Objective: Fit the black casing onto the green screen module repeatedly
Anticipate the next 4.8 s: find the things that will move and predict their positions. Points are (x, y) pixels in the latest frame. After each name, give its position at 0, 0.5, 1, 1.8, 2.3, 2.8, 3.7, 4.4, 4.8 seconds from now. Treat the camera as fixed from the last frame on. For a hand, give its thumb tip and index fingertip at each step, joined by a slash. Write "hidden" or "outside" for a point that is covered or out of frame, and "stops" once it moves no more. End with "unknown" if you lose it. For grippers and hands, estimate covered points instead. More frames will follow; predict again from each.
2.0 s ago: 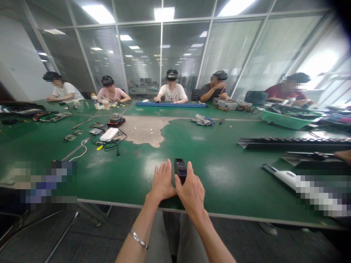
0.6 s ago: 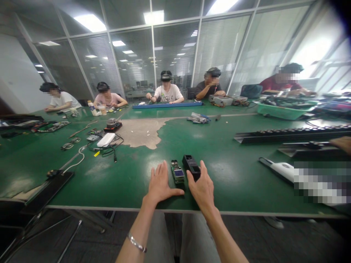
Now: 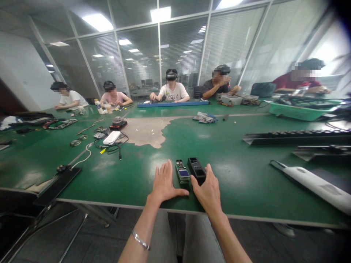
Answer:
black plastic casing: (196, 170) (196, 170) (187, 166) (182, 171) (183, 171) (182, 171) (197, 164) (199, 173) (200, 172)
left hand: (188, 194)/(171, 161) (188, 194)/(171, 161) (186, 193)/(170, 160) (180, 187)/(169, 160) (181, 189)/(168, 160) (179, 186)/(169, 160) (187, 194)/(170, 160) (187, 190)/(171, 161) (186, 188)/(172, 162)
right hand: (194, 176)/(210, 164) (195, 176)/(206, 165) (187, 171)/(200, 159) (181, 176)/(192, 164) (178, 176)/(194, 162) (179, 177)/(191, 164) (194, 168)/(209, 158) (195, 177)/(212, 165) (197, 178)/(212, 164)

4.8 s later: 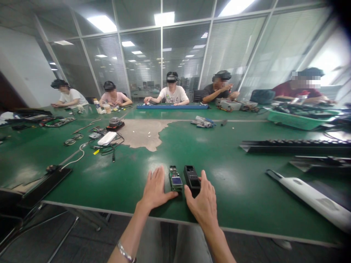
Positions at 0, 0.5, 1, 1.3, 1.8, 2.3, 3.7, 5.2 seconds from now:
black plastic casing: (192, 179) (194, 178) (176, 172) (173, 174) (174, 177) (184, 165) (184, 169) (175, 169)
left hand: (177, 195)/(165, 167) (178, 195)/(165, 169) (174, 194)/(163, 171) (171, 194)/(164, 173) (167, 193)/(167, 179) (172, 193)/(169, 177) (171, 190)/(171, 178) (170, 194)/(168, 176)
right hand: (189, 185)/(205, 171) (192, 181)/(207, 172) (174, 176)/(188, 164) (172, 178)/(184, 165) (172, 183)/(184, 172) (182, 174)/(197, 162) (182, 174)/(199, 163) (173, 175)/(187, 165)

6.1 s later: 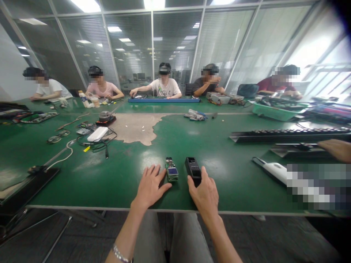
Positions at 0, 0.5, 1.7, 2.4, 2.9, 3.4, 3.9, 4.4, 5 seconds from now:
black plastic casing: (193, 170) (182, 162) (169, 169) (184, 161) (191, 170) (191, 170) (182, 163) (171, 164) (169, 170)
left hand: (172, 185)/(167, 170) (170, 185)/(167, 170) (165, 187)/(161, 167) (172, 186)/(164, 169) (172, 184)/(167, 168) (172, 184)/(167, 169) (171, 185)/(165, 168) (171, 186)/(161, 168) (170, 194)/(161, 168)
right hand: (192, 176)/(204, 167) (181, 170)/(196, 158) (167, 175)/(179, 164) (181, 168)/(194, 159) (190, 175)/(202, 167) (189, 176)/(200, 167) (181, 169)/(190, 161) (170, 170)/(179, 159) (168, 178)/(176, 166)

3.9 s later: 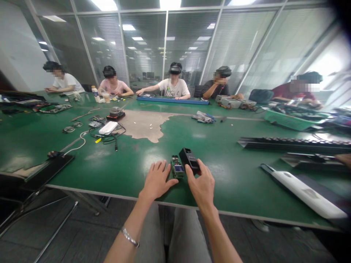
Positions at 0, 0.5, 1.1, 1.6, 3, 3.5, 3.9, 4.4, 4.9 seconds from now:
black plastic casing: (190, 161) (179, 161) (177, 167) (177, 166) (197, 170) (195, 170) (184, 161) (178, 162) (177, 165)
left hand: (178, 180)/(172, 165) (177, 182)/(168, 164) (176, 189)/(168, 165) (175, 189)/(169, 165) (178, 179)/(169, 164) (177, 180)/(169, 165) (179, 186)/(168, 163) (177, 189)/(167, 161) (174, 187)/(164, 157)
right hand: (189, 166)/(198, 160) (178, 166)/(187, 157) (175, 174)/(183, 163) (174, 173)/(186, 162) (194, 176)/(206, 168) (194, 176)/(203, 167) (185, 165)/(191, 157) (177, 165)/(185, 156) (175, 169)/(184, 158)

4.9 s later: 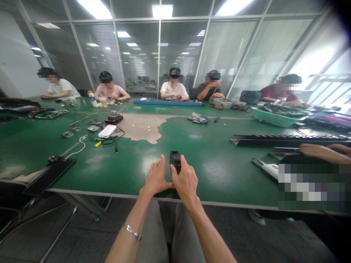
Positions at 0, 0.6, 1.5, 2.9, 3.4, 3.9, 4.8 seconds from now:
black plastic casing: (175, 162) (177, 165) (195, 160) (185, 161) (174, 161) (175, 165) (181, 156)
left hand: (174, 183)/(163, 155) (172, 181)/(168, 164) (177, 176)/(168, 162) (178, 181)/(167, 162) (176, 184)/(166, 162) (175, 185)/(165, 160) (179, 183)/(167, 160)
right hand: (174, 166)/(182, 156) (172, 171)/(185, 160) (193, 164)/(202, 156) (185, 165)/(191, 158) (174, 165)/(179, 156) (175, 172)/(182, 161) (183, 158)/(189, 151)

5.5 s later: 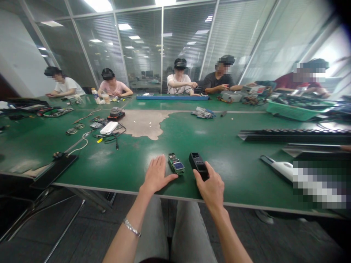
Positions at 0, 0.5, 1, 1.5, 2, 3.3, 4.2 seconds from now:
black plastic casing: (199, 166) (197, 165) (197, 163) (176, 157) (174, 162) (180, 153) (195, 163)
right hand: (196, 170)/(207, 162) (193, 169)/(206, 159) (195, 166)/(203, 158) (175, 160)/(179, 152) (173, 166)/(177, 157) (180, 158)/(190, 149) (191, 168)/(204, 159)

